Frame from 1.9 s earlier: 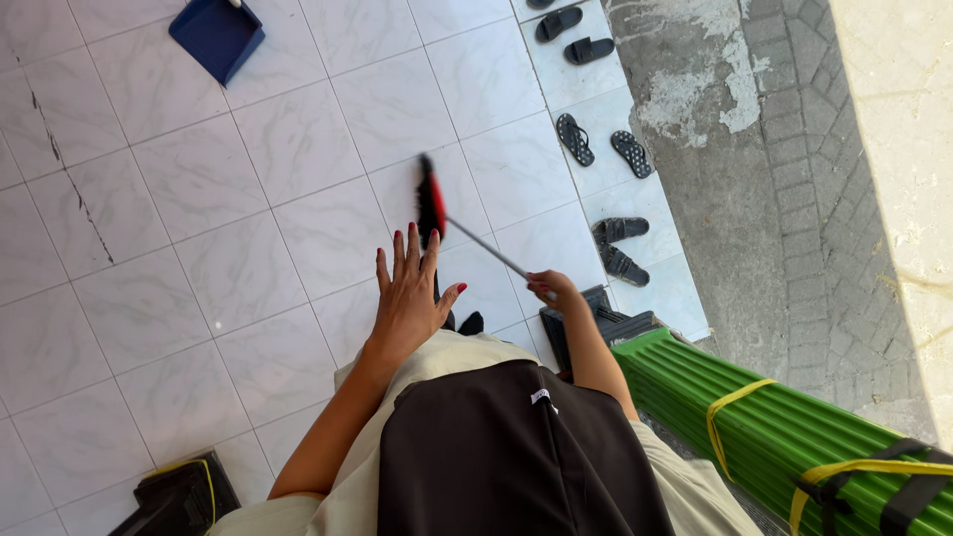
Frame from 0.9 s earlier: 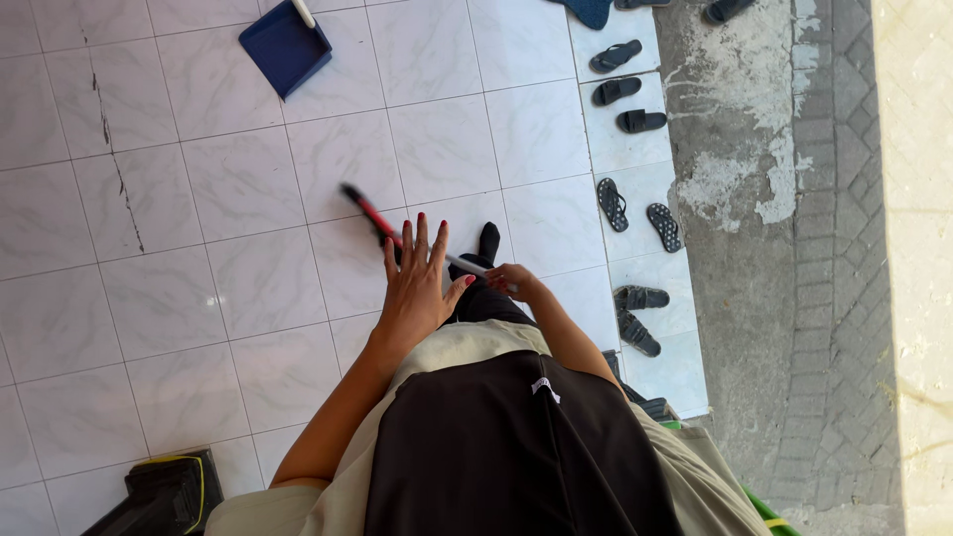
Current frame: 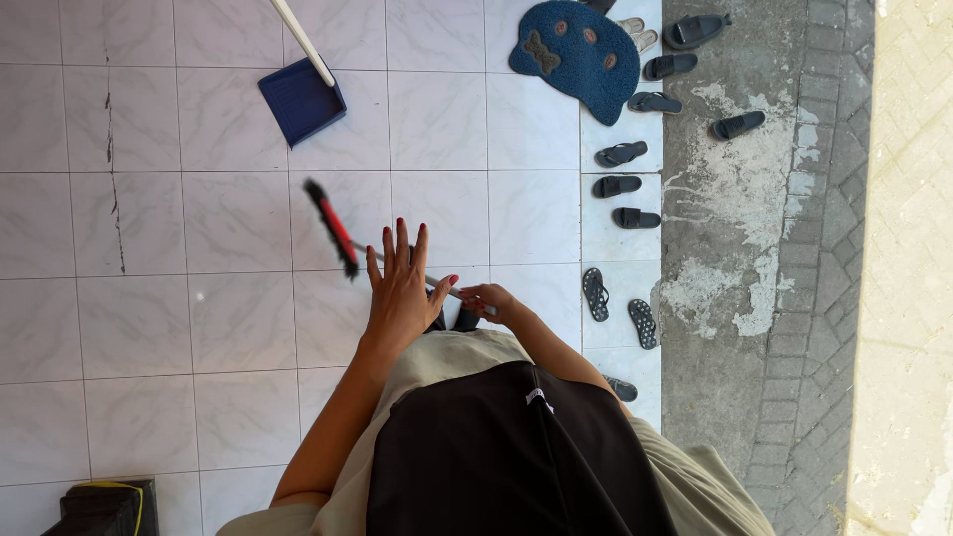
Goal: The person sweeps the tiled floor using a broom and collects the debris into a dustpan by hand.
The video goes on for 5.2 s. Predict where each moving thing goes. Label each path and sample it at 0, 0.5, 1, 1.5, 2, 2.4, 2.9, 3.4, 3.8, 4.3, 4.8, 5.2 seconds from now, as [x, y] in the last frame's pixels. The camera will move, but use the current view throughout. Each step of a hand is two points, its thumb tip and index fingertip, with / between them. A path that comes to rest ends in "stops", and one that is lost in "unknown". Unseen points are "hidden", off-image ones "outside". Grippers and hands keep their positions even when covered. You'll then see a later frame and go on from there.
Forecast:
red and black broom: [341, 237] [479, 131] [377, 62] [440, 5] outside outside outside outside outside outside outside outside
blue long-handled dustpan: [302, 100] [302, 100] [302, 100] [302, 100] [302, 100] [300, 94] [273, 48] [279, 13] [289, 1] outside outside outside
left hand: [457, 278]/[420, 227] [375, 148]/[336, 95] [360, 61]/[319, 7] outside outside/[289, 6] outside outside outside outside outside outside outside
right hand: [461, 289]/[461, 297] [538, 211]/[539, 215] [460, 160]/[456, 164] [519, 94]/[523, 86] [519, 44]/[528, 57] outside outside outside outside outside outside outside

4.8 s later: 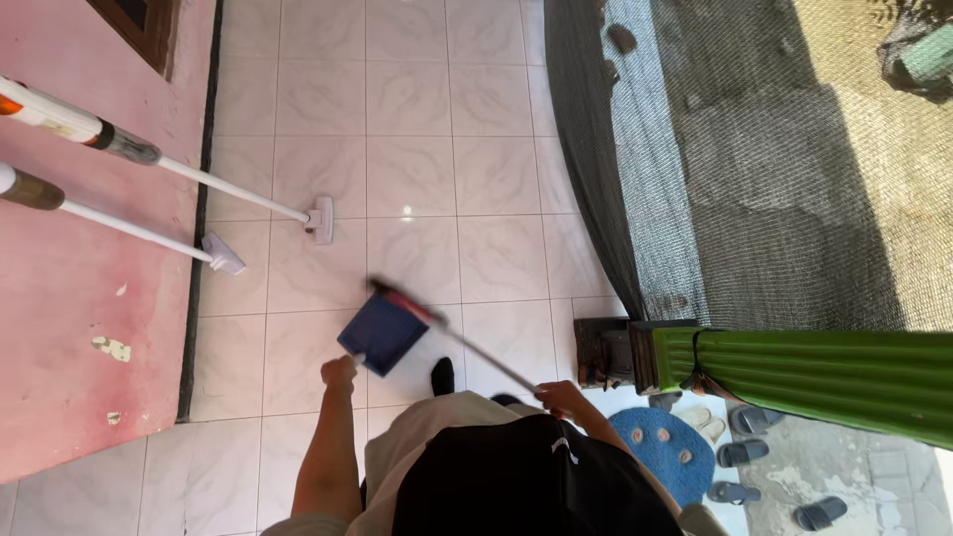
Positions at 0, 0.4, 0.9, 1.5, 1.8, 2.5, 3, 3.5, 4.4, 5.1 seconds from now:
red and black broom: [415, 310] [565, 248] [406, 193] [549, 111] [423, 75] [520, 13] outside outside outside outside
blue long-handled dustpan: [383, 333] [370, 279] [385, 237] [397, 181] [407, 156] [406, 110] [400, 78] [402, 34] outside outside
left hand: [359, 363]/[354, 369] [363, 288]/[359, 297] [385, 214]/[383, 228] [387, 130]/[387, 140] [394, 97]/[389, 110] [402, 29]/[390, 46] outside/[397, 2] outside outside outside
right hand: [531, 396]/[525, 387] [556, 303]/[561, 312] [517, 236]/[514, 236] [552, 166]/[552, 172] [507, 117]/[504, 121] [539, 64]/[533, 63] outside outside outside outside

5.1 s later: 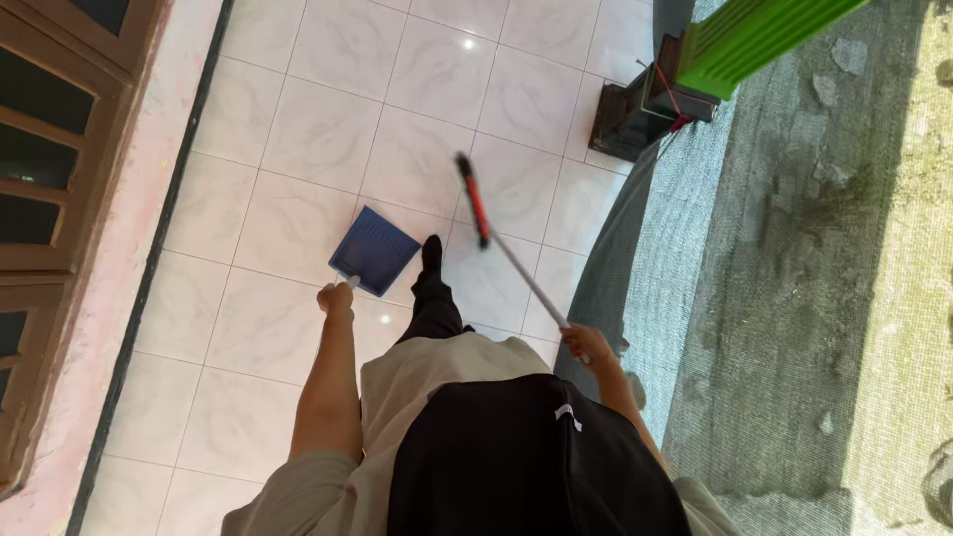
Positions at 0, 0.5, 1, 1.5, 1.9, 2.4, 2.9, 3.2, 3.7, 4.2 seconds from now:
red and black broom: [481, 217] [511, 147] [427, 21] outside outside outside outside outside outside outside
blue long-handled dustpan: [374, 252] [371, 138] [358, 73] [356, 12] outside outside outside outside outside outside
left hand: [346, 278]/[339, 282] [350, 153]/[331, 164] [332, 91]/[321, 105] [339, 26]/[328, 41] outside outside outside outside outside outside
right hand: [559, 325]/[555, 325] [515, 212]/[517, 220] [528, 121]/[528, 124] [536, 36]/[541, 39] outside outside outside outside outside outside

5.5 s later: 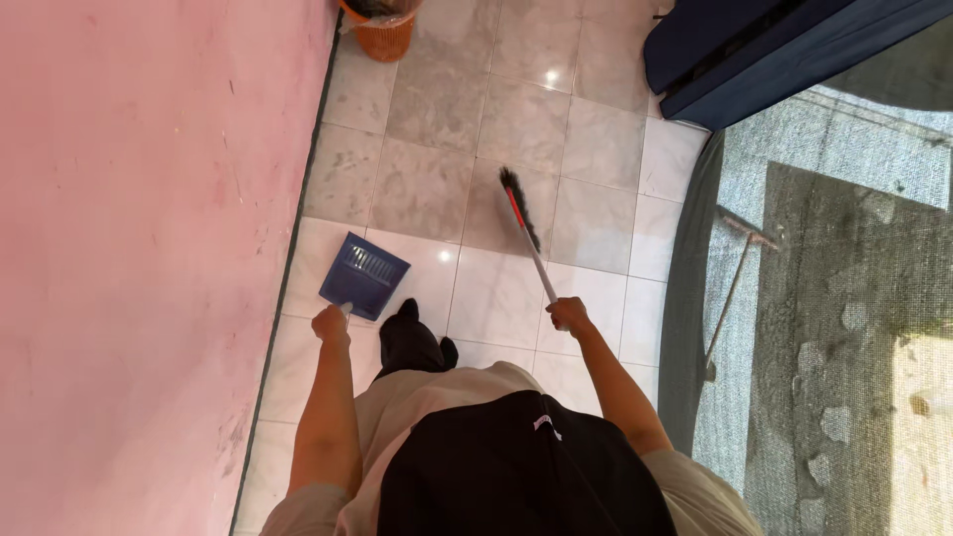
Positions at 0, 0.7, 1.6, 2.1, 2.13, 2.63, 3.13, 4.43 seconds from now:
red and black broom: [521, 217] [401, 166] [571, 157] [560, 144] [560, 143] [551, 152] [445, 36] [446, 412]
blue long-handled dustpan: [363, 277] [376, 199] outside outside outside outside outside [496, 253]
left hand: [345, 310]/[338, 316] [347, 205]/[351, 205] [410, 38]/[408, 36] [396, 59]/[379, 40] [395, 63]/[377, 43] [386, 62]/[370, 43] [402, 44]/[399, 40] [482, 230]/[481, 231]
right hand: [545, 312]/[545, 313] [511, 274]/[511, 270] [549, 191]/[548, 194] [531, 192]/[530, 198] [530, 191]/[529, 197] [529, 204]/[525, 214] [476, 137]/[473, 141] [382, 396]/[379, 394]

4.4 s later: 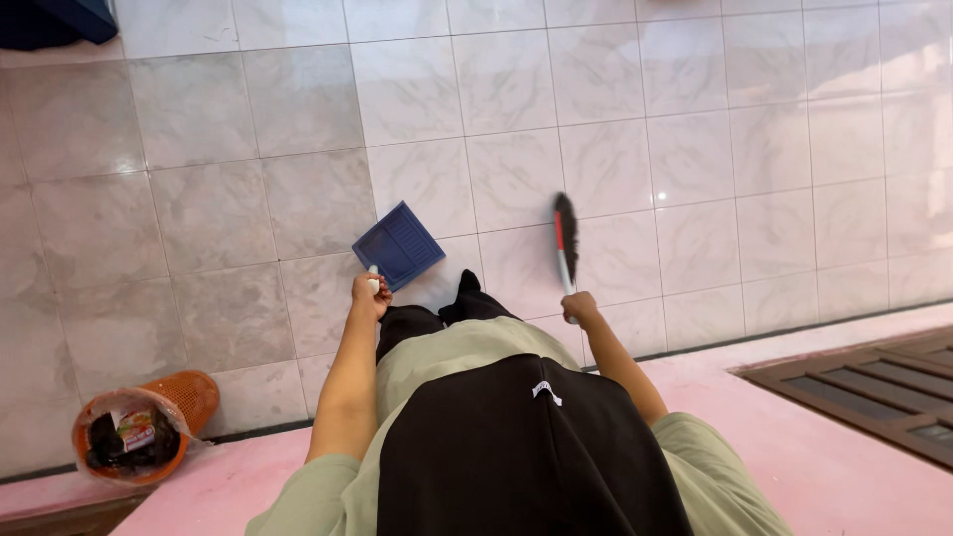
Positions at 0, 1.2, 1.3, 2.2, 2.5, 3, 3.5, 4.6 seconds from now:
red and black broom: [564, 244] [611, 228] [572, 204] [682, 320] [666, 206] [757, 297] [776, 235] [877, 174]
blue long-handled dustpan: [398, 247] [465, 175] [474, 169] [578, 163] [620, 190] [716, 187] [756, 191] [836, 180]
left hand: [378, 271]/[380, 271] [439, 171]/[438, 170] [449, 160]/[446, 160] [567, 138]/[566, 136] [611, 162]/[612, 160] [694, 166]/[693, 167] [735, 180]/[740, 177] [836, 172]/[841, 168]
right hand: [564, 309]/[563, 312] [583, 292]/[583, 300] [556, 292]/[559, 296] [633, 333]/[628, 337] [629, 296]/[622, 300] [687, 370]/[678, 368] [723, 292]/[715, 298] [837, 284]/[827, 280]

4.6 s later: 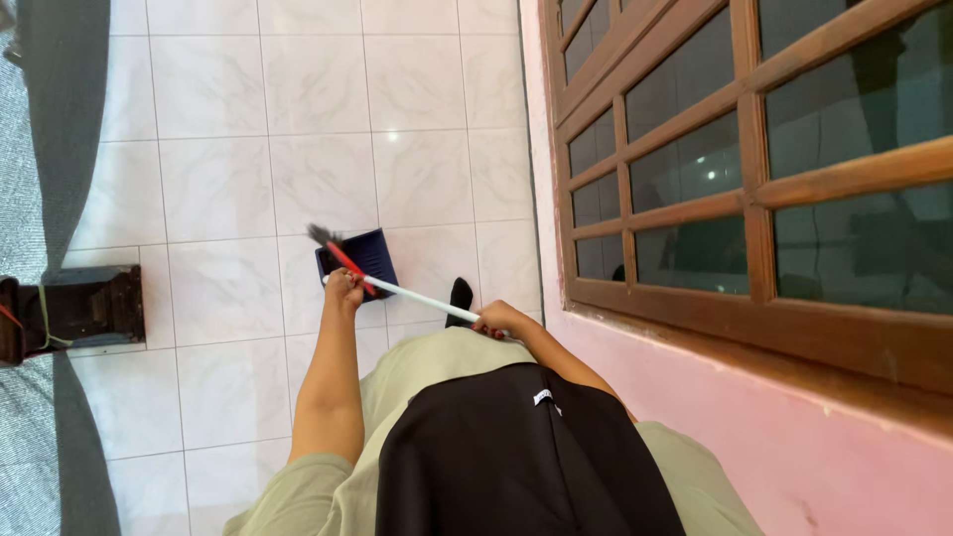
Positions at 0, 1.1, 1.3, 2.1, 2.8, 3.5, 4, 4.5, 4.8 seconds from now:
red and black broom: [350, 266] [371, 94] [458, 39] outside outside outside outside outside outside
blue long-handled dustpan: [357, 264] [350, 101] [349, 63] outside outside outside outside outside outside
left hand: [348, 263]/[344, 263] [343, 116]/[339, 116] [331, 86]/[328, 86] outside outside outside outside outside outside
right hand: [475, 325]/[470, 324] [497, 180]/[496, 183] [531, 150]/[533, 155] outside outside outside outside outside outside

